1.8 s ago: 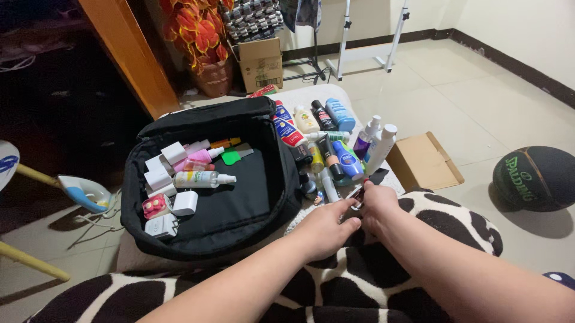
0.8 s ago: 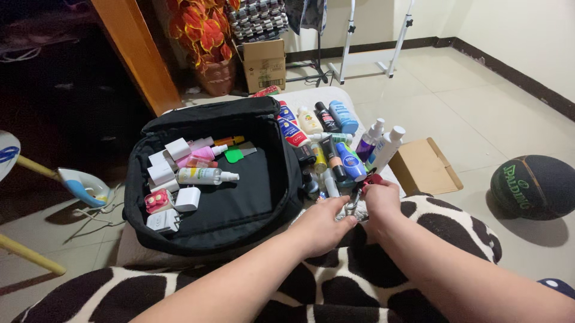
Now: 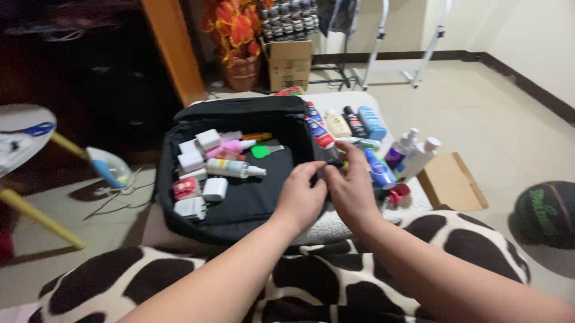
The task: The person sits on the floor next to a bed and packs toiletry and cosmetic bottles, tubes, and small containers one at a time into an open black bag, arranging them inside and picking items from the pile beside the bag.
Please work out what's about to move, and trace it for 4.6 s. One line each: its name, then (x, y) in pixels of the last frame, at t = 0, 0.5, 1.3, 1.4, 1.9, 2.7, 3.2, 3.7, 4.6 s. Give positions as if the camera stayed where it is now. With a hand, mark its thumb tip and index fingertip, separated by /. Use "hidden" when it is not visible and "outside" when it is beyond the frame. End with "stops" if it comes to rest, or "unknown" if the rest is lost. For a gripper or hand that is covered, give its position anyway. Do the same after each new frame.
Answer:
white plug adapter: (190, 208) (190, 208) (238, 207) (239, 209) (238, 208) (250, 204) (272, 179) (306, 150) (335, 152)
left hand: (324, 177)/(323, 162) (246, 201)/(226, 186) (242, 223)/(231, 196) (242, 225)/(234, 197) (246, 231)/(241, 199) (258, 216)/(250, 192) (276, 194)/(256, 172) (305, 171)/(298, 156) (329, 169)/(329, 163)
right hand: (329, 168)/(338, 144) (258, 213)/(252, 187) (257, 236)/(254, 213) (256, 235)/(254, 212) (257, 234)/(255, 216) (258, 206)/(260, 200) (281, 180)/(276, 179) (316, 159)/(314, 148) (340, 166)/(343, 158)

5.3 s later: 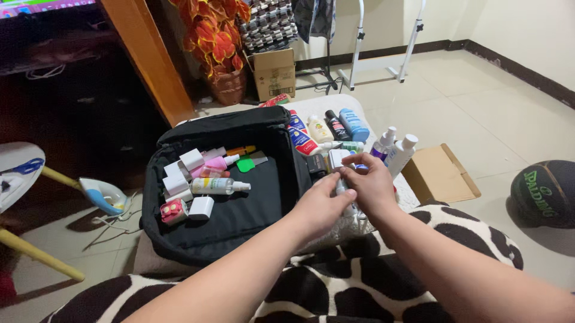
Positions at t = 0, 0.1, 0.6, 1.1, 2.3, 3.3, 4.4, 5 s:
white plug adapter: (340, 160) (343, 159) (338, 161) (337, 160) (280, 171) stops
left hand: (351, 193)/(337, 172) (361, 192)/(344, 169) (356, 192)/(340, 172) (350, 190)/(335, 174) (174, 224)/(165, 206) (161, 228)/(147, 207) (274, 255)/(279, 235) (275, 256)/(272, 233)
right hand: (343, 169)/(346, 163) (344, 168)/(345, 161) (343, 166)/(342, 157) (342, 167)/(344, 149) (297, 205)/(290, 174) (307, 200)/(302, 170) (329, 194)/(336, 182) (317, 197)/(322, 179)

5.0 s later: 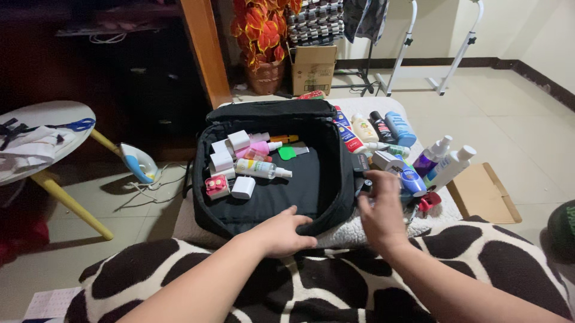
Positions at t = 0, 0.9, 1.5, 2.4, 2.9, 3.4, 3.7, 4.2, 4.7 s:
clear spray bottle with white and yellow label: (260, 169) (260, 169) (260, 169) (260, 169) (263, 173) (253, 177) (257, 185) (268, 189) (300, 189)
left hand: (312, 244)/(308, 222) (198, 200)/(194, 186) (193, 201)/(182, 181) (236, 200)/(233, 174) (260, 194)/(269, 163) (263, 211)/(270, 194) (265, 212)/(277, 198) (286, 210)/(293, 195) (311, 186)/(302, 176)
right hand: (361, 193)/(368, 176) (320, 215)/(348, 180) (319, 218)/(341, 179) (309, 231)/(296, 203) (306, 235)/(296, 213) (306, 237)/(296, 212) (305, 238)/(296, 213) (304, 230)/(298, 201) (300, 209)/(298, 184)

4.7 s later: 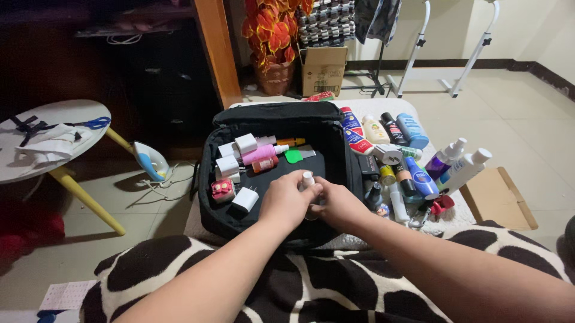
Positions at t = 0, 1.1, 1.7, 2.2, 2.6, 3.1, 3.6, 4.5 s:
clear spray bottle with white and yellow label: (308, 190) (358, 150) (373, 149) (378, 153) (375, 161) (368, 162) (365, 162) (372, 159)
left hand: (319, 188)/(310, 177) (337, 165)/(350, 166) (368, 151)/(378, 152) (370, 150)/(380, 157) (365, 153)/(376, 163) (361, 153)/(364, 161) (360, 148)/(365, 155) (349, 148)/(360, 156)
right hand: (308, 210)/(307, 185) (343, 170)/(351, 153) (371, 165)/(386, 152) (375, 165)/(387, 163) (374, 165)/(386, 169) (373, 166)/(380, 165) (370, 174)/(368, 155) (369, 167)/(371, 148)

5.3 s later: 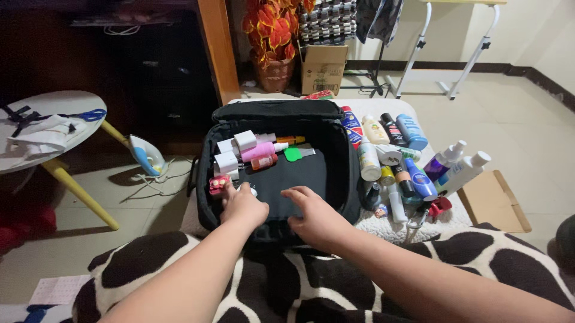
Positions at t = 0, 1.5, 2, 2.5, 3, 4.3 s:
white USB charger: (252, 192) (302, 191) (312, 186) (330, 175) (375, 169) (408, 171)
left hand: (262, 208)/(245, 186) (302, 190)/(296, 192) (311, 185)/(303, 185) (330, 175)/(319, 163) (364, 168)/(361, 161) (414, 183)/(397, 173)
right hand: (293, 221)/(283, 193) (303, 210)/(311, 177) (301, 204)/(315, 176) (324, 185)/(336, 164) (365, 183)/(379, 161) (408, 178)/(414, 174)

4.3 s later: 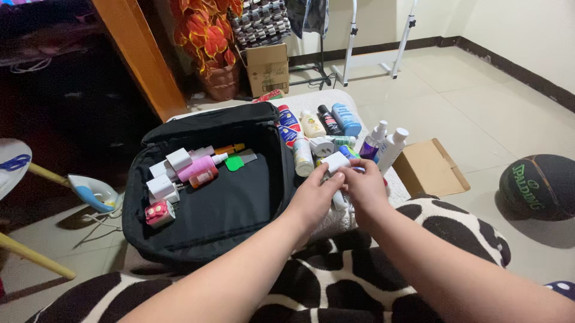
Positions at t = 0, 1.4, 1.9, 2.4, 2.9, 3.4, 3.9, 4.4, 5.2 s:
white charger with red cartoon cover: (159, 214) (159, 214) (159, 214) (159, 214) (155, 212) (154, 213) (169, 211) (183, 208) (194, 213)
left hand: (340, 174)/(330, 165) (336, 156)/(342, 163) (309, 148)/(318, 148) (214, 162)/(221, 161) (197, 203)/(155, 198) (194, 212)/(159, 198) (193, 214)/(173, 199) (185, 212)/(180, 206) (204, 223)/(187, 214)
right hand: (342, 167)/(349, 162) (341, 175)/(337, 162) (332, 180)/(340, 160) (238, 194)/(234, 176) (232, 241)/(225, 222) (237, 245)/(231, 228) (241, 246)/(232, 228) (240, 247)/(233, 227) (235, 243)/(230, 220)

